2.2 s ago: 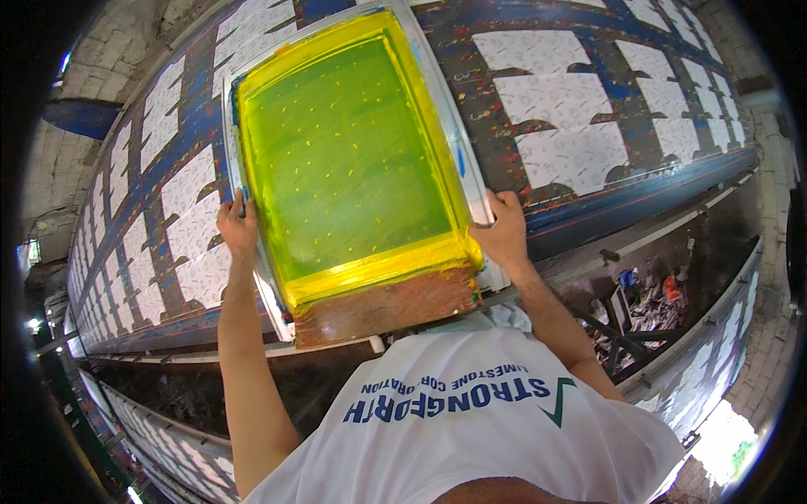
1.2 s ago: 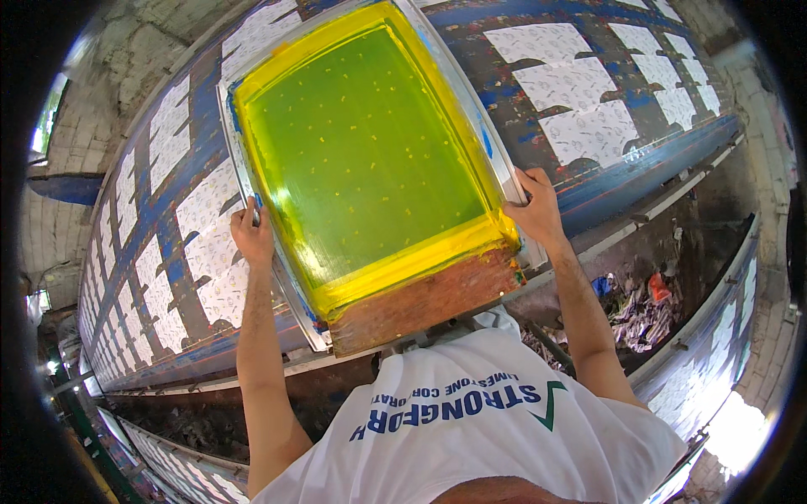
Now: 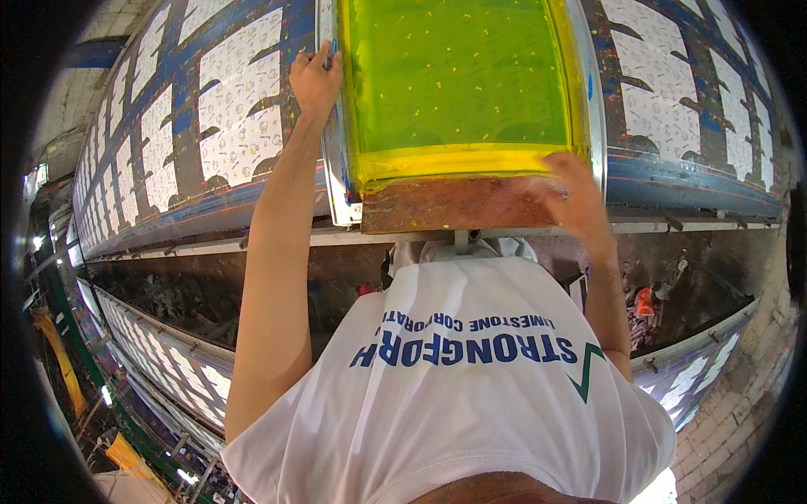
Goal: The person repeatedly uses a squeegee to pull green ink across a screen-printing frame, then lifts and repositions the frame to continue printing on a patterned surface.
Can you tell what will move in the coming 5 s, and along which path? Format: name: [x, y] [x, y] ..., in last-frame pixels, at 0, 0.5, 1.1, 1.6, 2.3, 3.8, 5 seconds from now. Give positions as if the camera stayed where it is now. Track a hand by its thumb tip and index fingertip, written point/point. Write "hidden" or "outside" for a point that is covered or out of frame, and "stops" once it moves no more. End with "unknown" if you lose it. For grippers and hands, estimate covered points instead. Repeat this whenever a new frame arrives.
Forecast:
screen-printing frame with green mesh: [456, 69] [460, 72] [454, 59] [447, 52] [456, 69] [460, 64] [465, 55]
wooden squeegee: [464, 204] [472, 183] [464, 92] outside outside [475, 202] [472, 210]
right hand: [537, 192]/[542, 156] [506, 195]/[485, 163] [488, 107]/[474, 86] outside outside [494, 225]/[474, 189] [582, 156]/[600, 133]

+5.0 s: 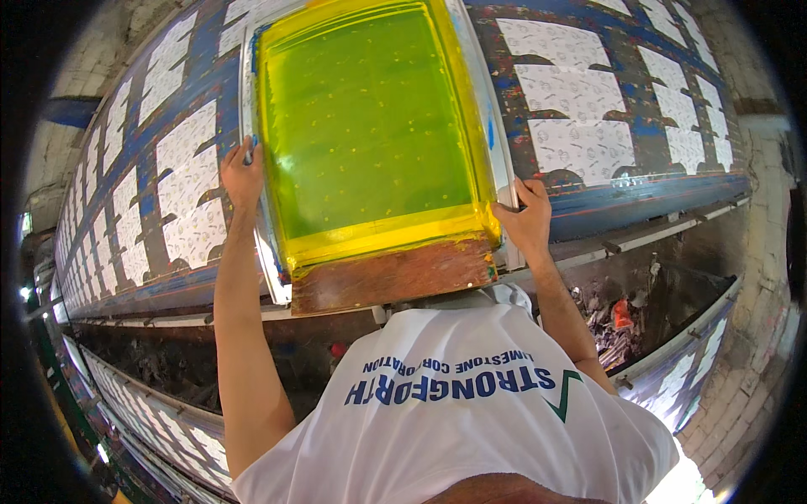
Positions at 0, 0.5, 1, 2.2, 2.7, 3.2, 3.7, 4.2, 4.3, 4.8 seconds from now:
screen-printing frame with green mesh: [369, 130] [427, 99] [553, 96] [570, 120] [555, 122] [561, 121] [564, 120] [555, 106] stops
wooden squeegee: [393, 277] [441, 259] [575, 236] [589, 234] [601, 230] [601, 195] [592, 208] [555, 58] [546, 36] [548, 39]
left hand: [257, 147]/[247, 137] [277, 117]/[267, 107] [422, 85]/[411, 71] [458, 91]/[445, 79] [467, 89]/[453, 78] [468, 85]/[458, 67] [467, 86]/[462, 70] [454, 108]/[458, 76] stops
right hand: [496, 206]/[513, 177] [552, 185]/[569, 155] [636, 179]/[641, 163] [643, 181]/[647, 162] [613, 242]/[604, 221] [618, 200]/[610, 187] [608, 212]/[598, 192] [560, 65]/[558, 57] [551, 43]/[551, 38] [550, 43]/[549, 35]

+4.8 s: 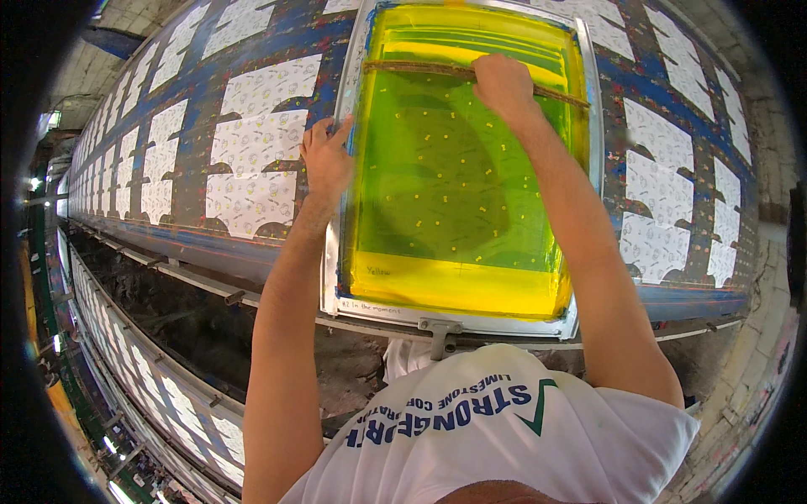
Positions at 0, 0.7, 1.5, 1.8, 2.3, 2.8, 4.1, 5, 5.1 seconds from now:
screen-printing frame with green mesh: [464, 161] [464, 162] [468, 163] [473, 171] [471, 168] [457, 160] [594, 174] [649, 199] [650, 201]
wooden squeegee: [479, 76] [490, 23] [481, 209] [468, 283] [464, 301] [465, 321] [558, 317] [618, 316] [620, 317]
left hand: [336, 148]/[350, 119] [334, 149]/[347, 121] [345, 131]/[356, 107] [358, 124]/[361, 103] [358, 124]/[356, 103] [339, 127]/[339, 108] [439, 112]/[439, 91] [549, 154]/[552, 134] [549, 155]/[553, 135]
right hand: [480, 80]/[484, 71] [494, 27]/[497, 22] [492, 222]/[493, 217] [485, 289]/[471, 269] [479, 312]/[466, 290] [511, 326]/[519, 292] [650, 283]/[665, 262] [677, 288]/[687, 271] [681, 288]/[692, 272]

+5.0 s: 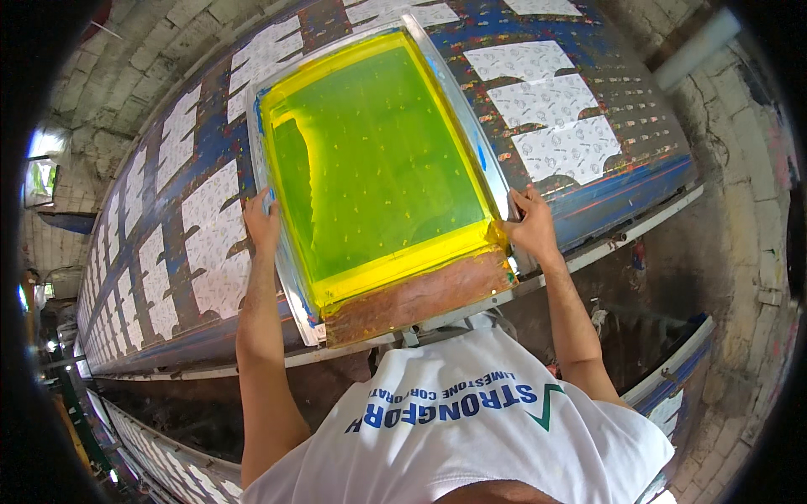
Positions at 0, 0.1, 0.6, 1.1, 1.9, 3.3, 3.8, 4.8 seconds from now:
screen-printing frame with green mesh: [372, 168] [371, 169] [390, 183] [384, 180] [373, 179] [373, 186] [377, 182] [372, 171]
wooden squeegee: [420, 297] [420, 298] [411, 292] [411, 278] [344, 79] [337, 113] [391, 246] [371, 128]
left hand: [274, 203]/[267, 188] [275, 203]/[269, 188] [280, 189]/[279, 175] [287, 185]/[283, 170] [282, 200]/[279, 185] [273, 201]/[274, 186] [278, 196]/[278, 178] [276, 210]/[276, 187]
right hand: [501, 222]/[512, 193] [503, 219]/[518, 190] [448, 295]/[418, 275] [430, 277]/[407, 261] [345, 82]/[346, 75] [346, 105]/[339, 103] [409, 242]/[392, 240] [382, 134]/[372, 129]

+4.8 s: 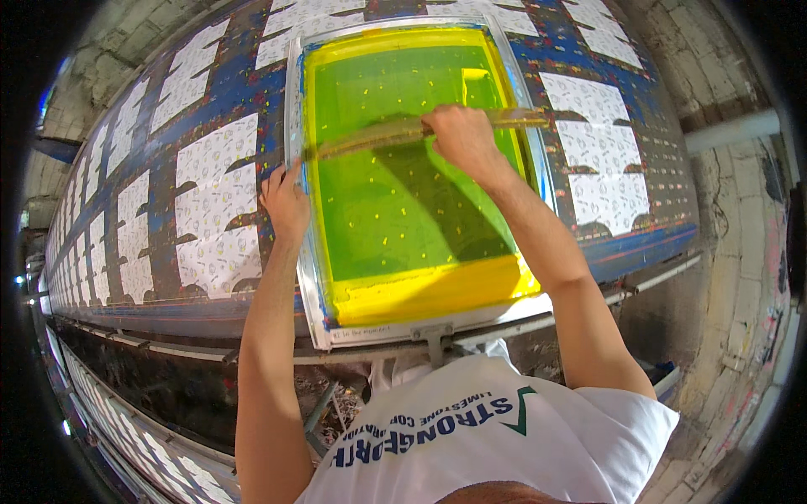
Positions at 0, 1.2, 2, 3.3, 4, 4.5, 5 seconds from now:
screen-printing frame with green mesh: [410, 170] [410, 172] [424, 179] [426, 164] [492, 146] [597, 158] [601, 159]
wooden squeegee: [431, 127] [433, 133] [443, 278] [441, 318] [515, 303] [620, 271] [619, 274]
left hand: [291, 188]/[297, 161] [286, 184]/[293, 160] [304, 164]/[304, 144] [289, 176]/[283, 159] [324, 150]/[316, 130] [491, 133]/[485, 114] [496, 138]/[488, 120]
right hand: [442, 138]/[432, 128] [431, 138]/[434, 134] [462, 288]/[446, 273] [529, 261]/[545, 232] [597, 240]/[605, 212] [657, 224]/[659, 205] [655, 230]/[657, 210]

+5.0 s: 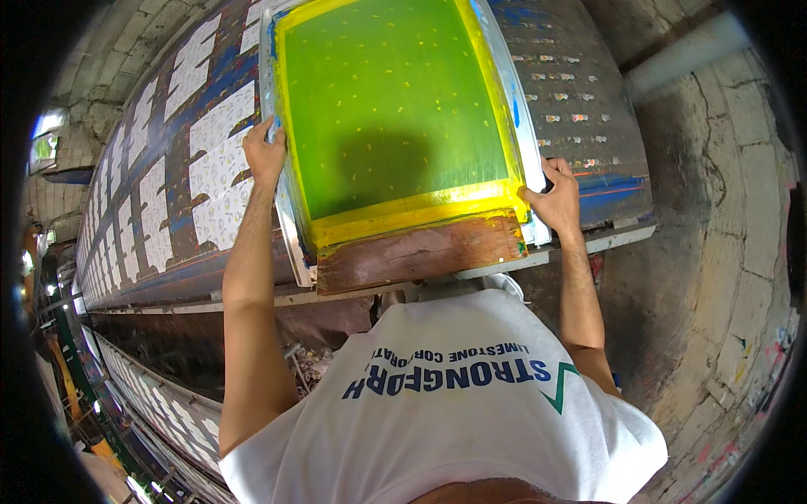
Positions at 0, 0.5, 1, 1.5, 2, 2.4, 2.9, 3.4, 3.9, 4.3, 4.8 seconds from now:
screen-printing frame with green mesh: [393, 111] [401, 120] [402, 127] [403, 123] [399, 126] [391, 126] [386, 119] [381, 119] [383, 123] [393, 123] [405, 128]
wooden squeegee: [422, 253] [416, 253] [408, 255] [412, 238] [430, 221] [428, 234] [395, 88] [374, 10] [373, 14] [389, 87] [421, 218]
left hand: [281, 130]/[273, 118] [291, 129]/[283, 118] [298, 124]/[289, 112] [305, 120]/[296, 107] [301, 123]/[298, 109] [300, 117]/[295, 105] [293, 125]/[291, 114] [290, 134]/[288, 121] [289, 133]/[287, 121] [293, 126]/[292, 115] [295, 116]/[294, 106]
right hand: [528, 188]/[534, 159] [499, 207]/[504, 179] [444, 288]/[439, 278] [458, 247]/[423, 226] [453, 223]/[436, 210] [453, 240]/[428, 215] [407, 93]/[390, 83] [374, 11]/[376, 5] [372, 15]/[379, 6] [397, 87]/[395, 81] [430, 222]/[415, 207]

